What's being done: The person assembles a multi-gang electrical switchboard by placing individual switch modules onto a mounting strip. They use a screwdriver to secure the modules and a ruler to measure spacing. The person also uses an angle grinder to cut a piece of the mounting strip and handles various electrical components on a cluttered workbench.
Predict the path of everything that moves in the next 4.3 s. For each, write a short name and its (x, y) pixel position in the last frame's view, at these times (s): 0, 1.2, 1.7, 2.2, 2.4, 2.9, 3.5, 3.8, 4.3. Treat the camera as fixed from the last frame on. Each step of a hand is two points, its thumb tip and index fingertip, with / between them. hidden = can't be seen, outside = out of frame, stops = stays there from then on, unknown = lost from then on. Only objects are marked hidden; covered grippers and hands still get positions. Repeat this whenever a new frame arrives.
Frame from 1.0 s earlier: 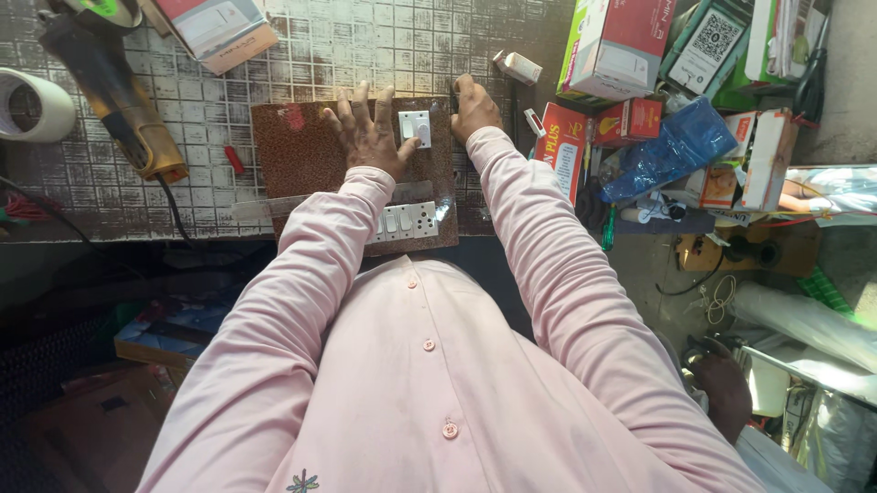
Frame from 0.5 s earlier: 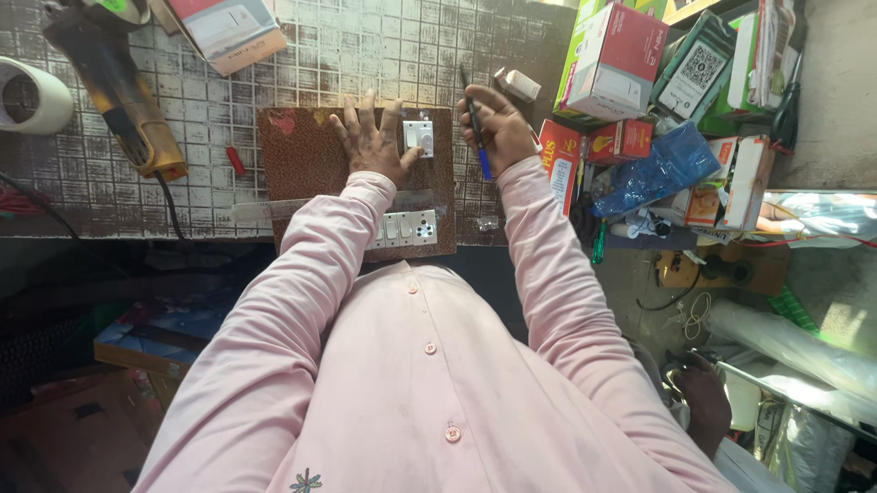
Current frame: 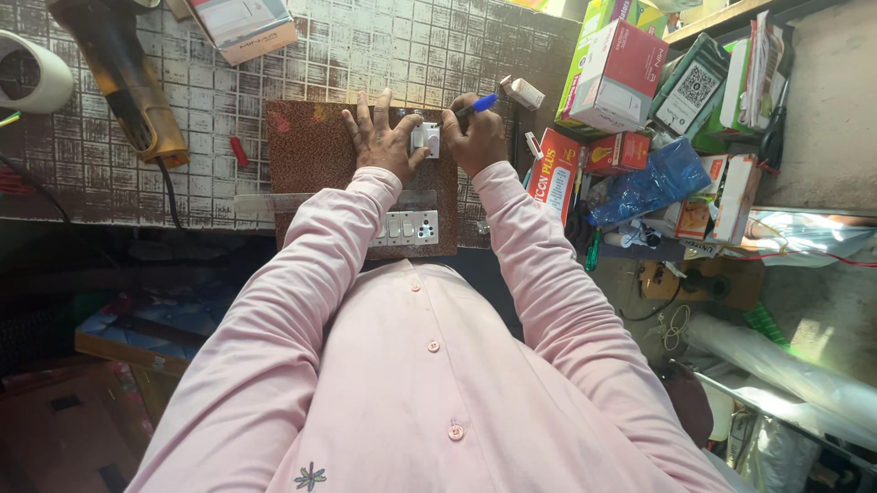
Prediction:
pen with blue cap: (469, 111) (459, 108) (446, 115) (460, 134) (457, 136) (449, 138) (490, 140) (469, 146) (456, 147)
left hand: (425, 155)/(419, 122) (431, 151)/(409, 110) (430, 151)/(412, 119) (427, 152)/(420, 114) (425, 149)/(422, 121) (422, 137)/(407, 130) (414, 119)/(410, 122) (417, 118)/(416, 119) (421, 120)/(419, 117)
right hand: (446, 112)/(454, 111) (437, 110)/(442, 107) (426, 118)/(432, 111) (448, 118)/(449, 117) (450, 137)/(451, 122) (447, 136)/(444, 120) (465, 127)/(461, 128) (449, 141)/(458, 140) (435, 145)/(444, 140)

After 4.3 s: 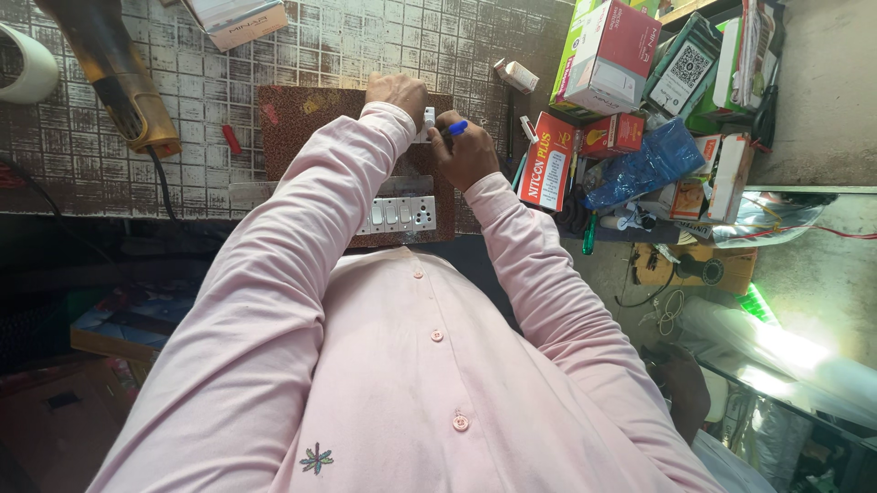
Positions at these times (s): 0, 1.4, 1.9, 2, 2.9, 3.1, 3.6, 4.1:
pen with blue cap: (451, 131) (441, 129) (438, 135) (453, 141) (485, 205) (477, 196) (434, 176) (446, 182)
left hand: (415, 106)/(413, 104) (419, 116)/(414, 104) (418, 121)/(412, 107) (418, 113)/(412, 108) (300, 193)/(295, 183) (262, 280)/(254, 273) (263, 312)/(254, 305) (230, 212)/(219, 199)
right hand: (431, 130)/(439, 124) (422, 133)/(425, 122) (420, 136)/(425, 127) (432, 133)/(435, 128) (472, 195)/(474, 181) (462, 195)/(464, 179) (416, 184)/(415, 159) (425, 189)/(434, 166)

